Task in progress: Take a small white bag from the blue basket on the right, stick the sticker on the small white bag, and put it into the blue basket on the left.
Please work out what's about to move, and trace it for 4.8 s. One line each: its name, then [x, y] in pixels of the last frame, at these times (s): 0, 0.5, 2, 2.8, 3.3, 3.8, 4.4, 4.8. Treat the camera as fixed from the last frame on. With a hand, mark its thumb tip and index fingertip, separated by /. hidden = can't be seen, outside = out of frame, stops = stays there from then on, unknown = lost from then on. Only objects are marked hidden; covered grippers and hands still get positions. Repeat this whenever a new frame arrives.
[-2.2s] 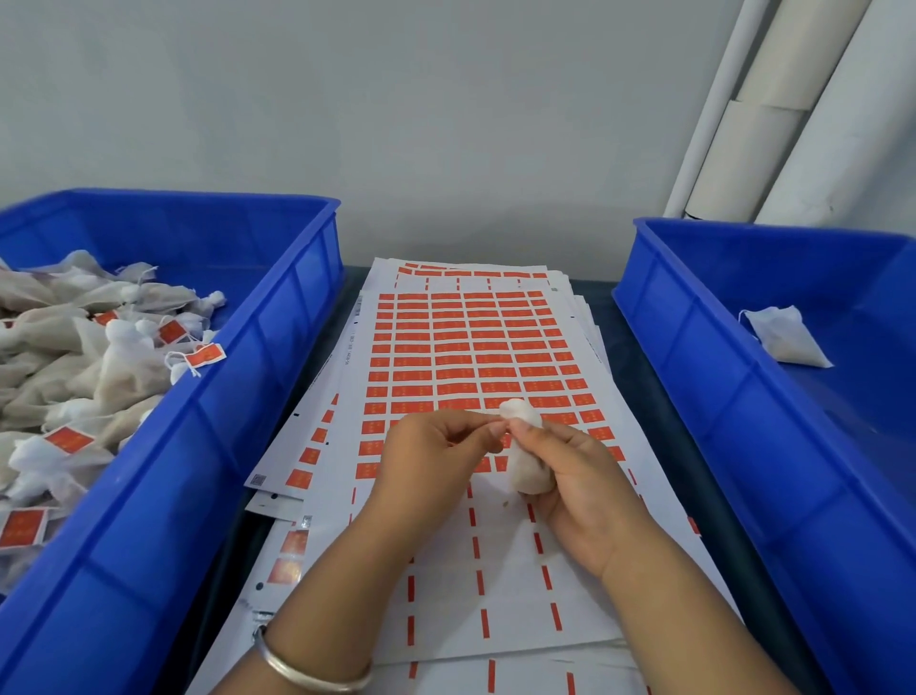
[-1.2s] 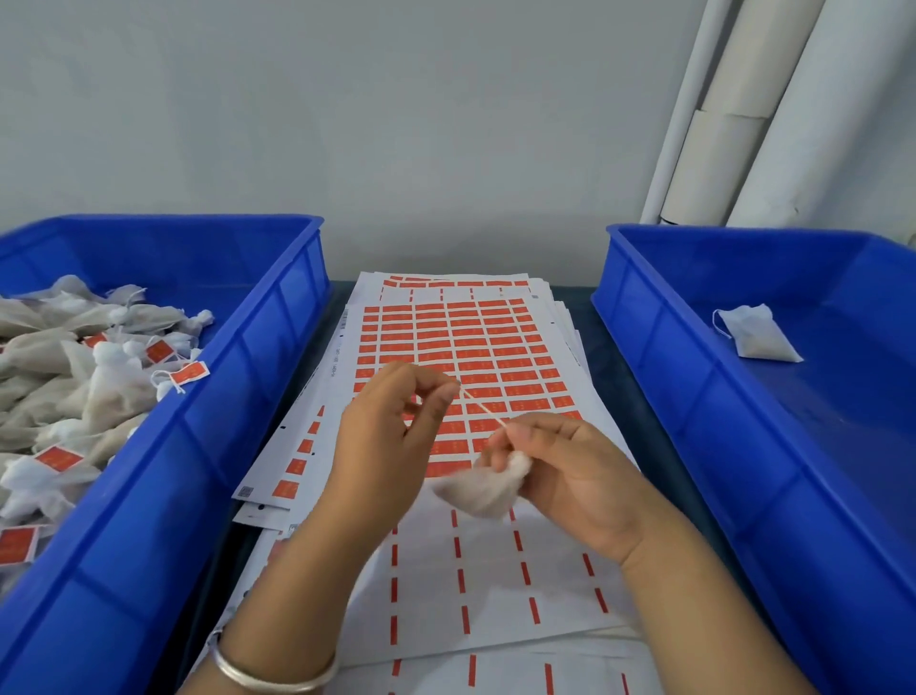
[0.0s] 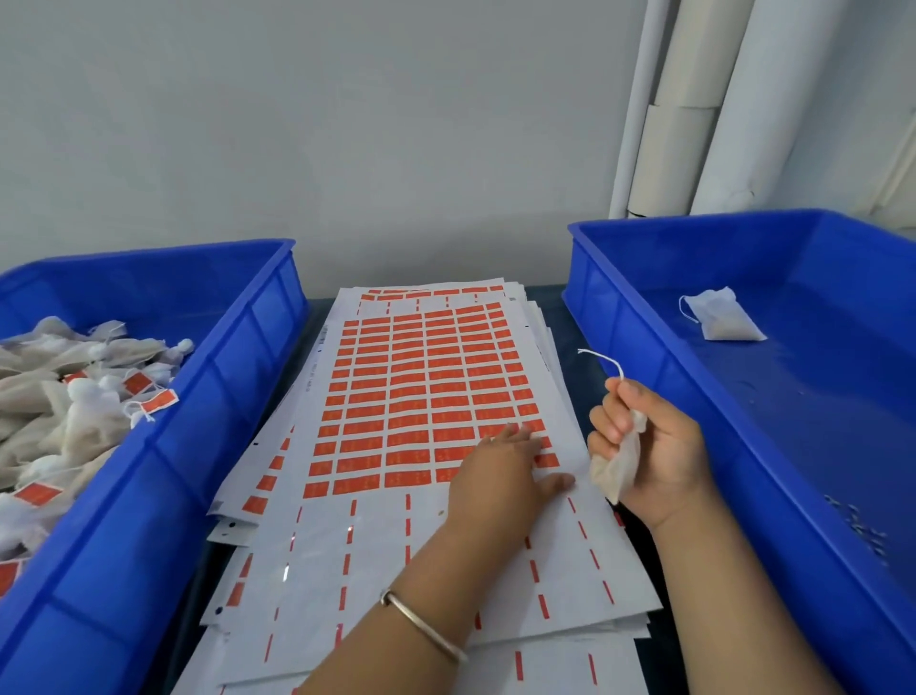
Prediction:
small white drawstring bag: [618, 461] [597, 465] [623, 515] [617, 516] [620, 521] hidden hidden hidden
left hand: [570, 470]/[537, 426] [555, 466]/[553, 449] [547, 465]/[537, 441] [531, 450]/[535, 444] [542, 461]/[536, 440] [532, 455]/[531, 440] [527, 451]/[534, 442] [520, 444]/[528, 447]
right hand: [617, 382]/[604, 389] [587, 389]/[576, 399] [542, 447]/[553, 392] [536, 442]/[552, 410] [525, 456]/[543, 392] [526, 441]/[543, 398] stops

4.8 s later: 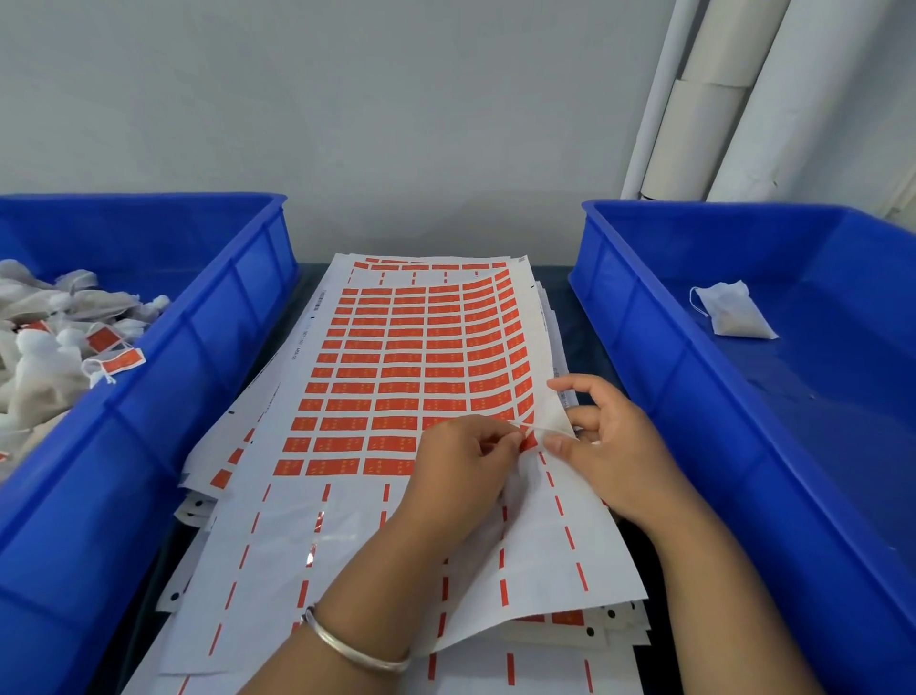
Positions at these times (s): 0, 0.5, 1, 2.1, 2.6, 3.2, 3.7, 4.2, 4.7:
left hand: [521, 431]/[531, 435] [536, 438]/[530, 419] [532, 439]/[532, 429] [544, 444]/[523, 398] [535, 450]/[532, 446] [528, 444]/[527, 429] [537, 451]/[536, 417] [536, 450]/[537, 440] [537, 448]/[542, 450]
right hand: [530, 429]/[545, 386] [531, 427]/[546, 375] [528, 427]/[549, 372] [540, 429]/[555, 368] [531, 423]/[570, 350] [536, 412]/[539, 406] [537, 417]/[540, 419] [536, 414]/[539, 414] [534, 418]/[534, 413]

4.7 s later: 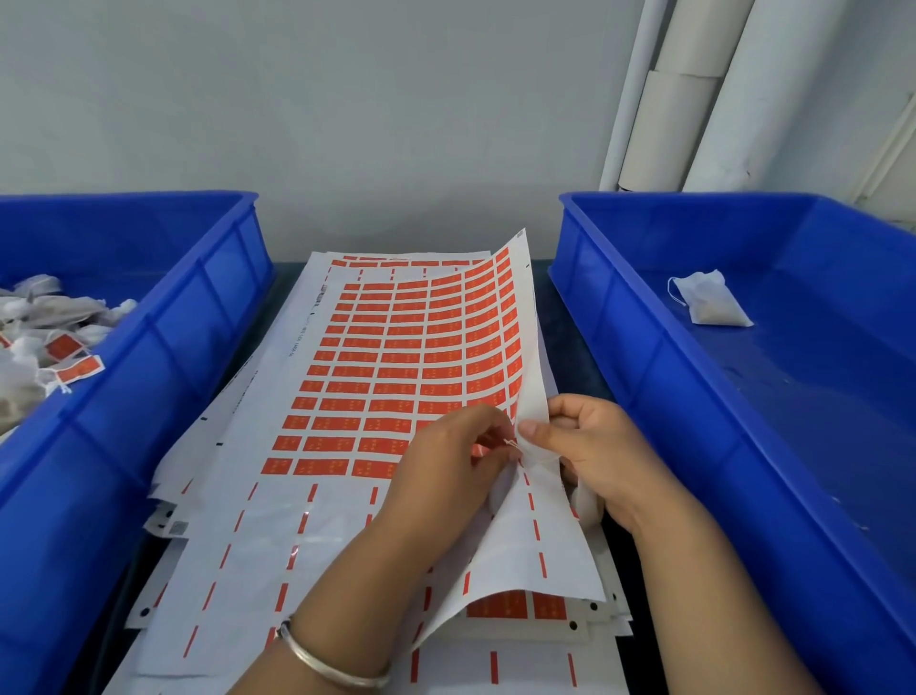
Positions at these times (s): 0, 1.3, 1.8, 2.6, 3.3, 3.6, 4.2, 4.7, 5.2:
small white drawstring bag: [587, 503] [602, 498] [601, 498] [588, 504] [588, 498] [590, 498] [594, 499] [611, 474] [504, 475]
red sticker with white border: [508, 437] [508, 437] [508, 437] [503, 447] [506, 437] [504, 429] [503, 430] [436, 402] [452, 383]
left hand: [518, 443]/[522, 445] [534, 440]/[513, 440] [547, 445]/[511, 433] [525, 436]/[514, 450] [522, 430]/[526, 435] [504, 414]/[515, 445] [493, 408]/[498, 433] [404, 391]/[420, 394] [416, 374]/[430, 377]
right hand: [515, 413]/[514, 408] [522, 430]/[518, 416] [524, 430]/[504, 432] [515, 431]/[498, 433] [516, 425]/[502, 425] [518, 425]/[503, 428] [522, 425]/[508, 430] [572, 373]/[569, 359] [521, 336]/[478, 362]

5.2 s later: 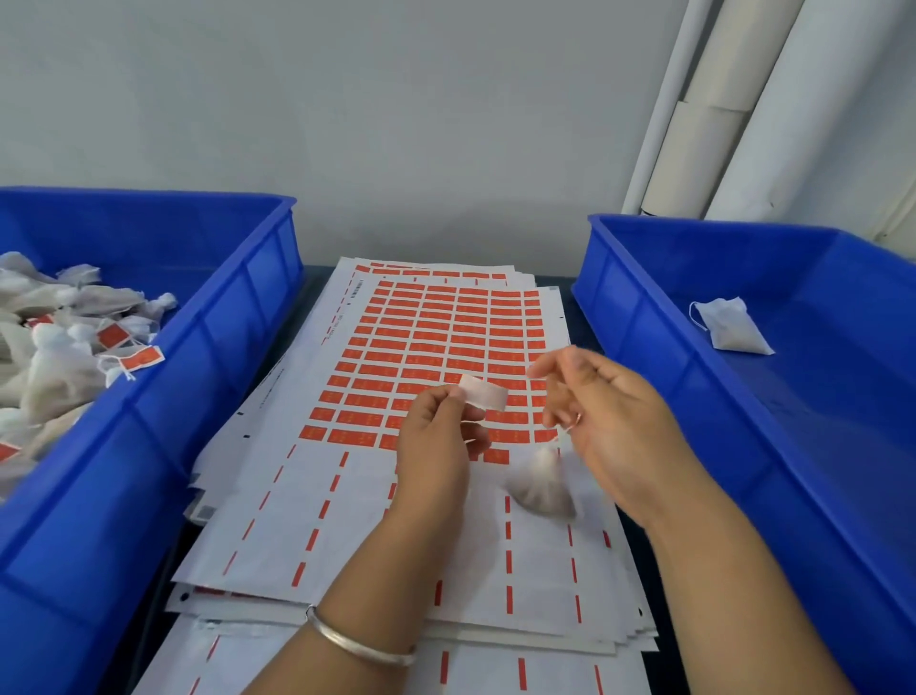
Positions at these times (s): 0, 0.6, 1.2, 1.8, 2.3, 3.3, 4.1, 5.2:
small white drawstring bag: [542, 484] [550, 478] [535, 506] [513, 524] [507, 525] hidden [494, 530] [406, 356]
red sticker with white border: [484, 393] [544, 395] [524, 393] [545, 406] [561, 413] [558, 416] [533, 403] [377, 308]
left hand: [449, 382]/[463, 386] [506, 393]/[540, 374] [492, 385]/[533, 395] [517, 386]/[542, 399] [559, 397]/[571, 390] [562, 399]/[554, 391] [521, 383]/[532, 387] [395, 290]/[398, 283]
right hand: [565, 352]/[520, 374] [561, 379]/[538, 375] [548, 396]/[558, 323] [564, 377]/[558, 342] [565, 383]/[560, 341] [570, 384]/[562, 334] [528, 392]/[550, 343] [506, 421]/[497, 391]

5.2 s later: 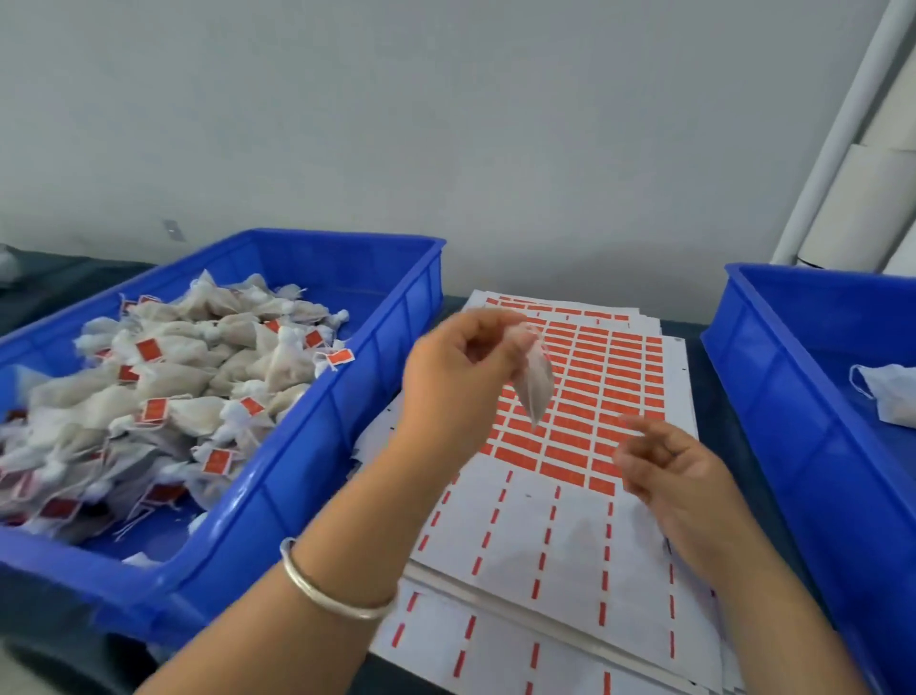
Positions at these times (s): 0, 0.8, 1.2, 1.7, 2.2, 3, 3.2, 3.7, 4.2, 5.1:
small white drawstring bag: hidden hidden hidden outside outside outside outside outside outside [552, 450]
left hand: [531, 326]/[534, 320] [315, 299]/[314, 297] [527, 388]/[535, 386] [615, 552]/[611, 505] [615, 560]/[603, 519] [616, 561]/[610, 511] [616, 561]/[609, 512] [617, 561]/[609, 511] [668, 506]/[636, 433] [532, 429]/[540, 409]
right hand: [614, 451]/[608, 423] [543, 508]/[561, 469] [557, 504]/[546, 465] outside outside outside outside outside outside [617, 422]/[609, 419]

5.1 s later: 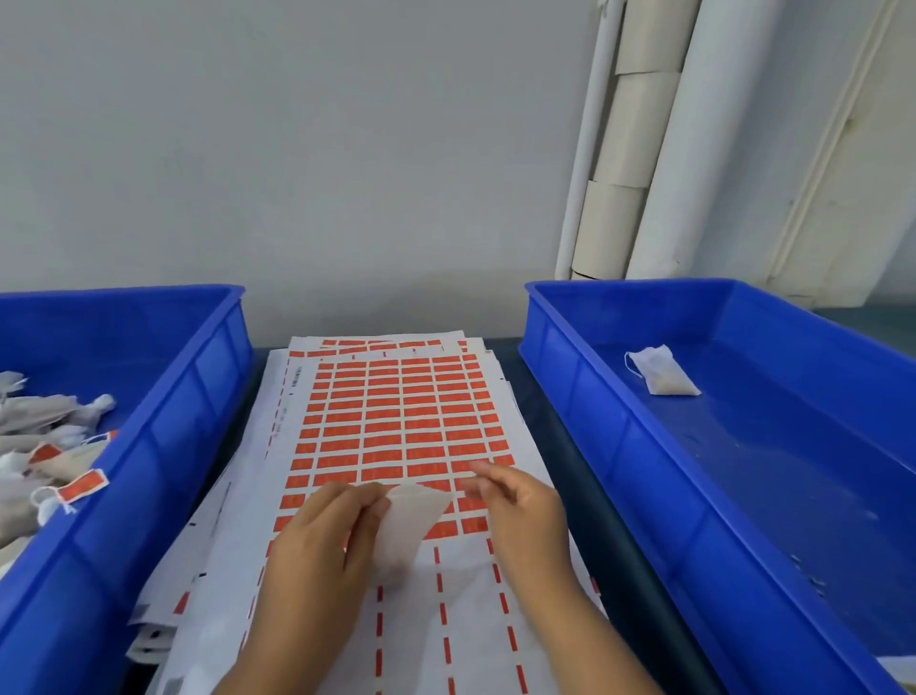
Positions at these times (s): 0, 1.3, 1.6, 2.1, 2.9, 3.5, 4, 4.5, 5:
small white drawstring bag: [405, 527] [418, 578] [424, 550] [435, 538] [423, 558] [429, 539] [420, 566] [429, 549] [434, 550]
left hand: [380, 500]/[385, 473] [308, 469]/[319, 478] [323, 475]/[327, 477] [421, 522]/[422, 534] [401, 522]/[421, 533] [437, 522]/[417, 508] [405, 506]/[414, 514] [433, 522]/[436, 493] [430, 520]/[431, 499]
right hand: [466, 464]/[457, 465] [385, 537]/[382, 561] [398, 524]/[388, 552] [417, 515]/[415, 516] [399, 532]/[397, 525] [421, 510]/[418, 499] [395, 533]/[381, 535] [420, 513]/[396, 515] [423, 513]/[404, 502]

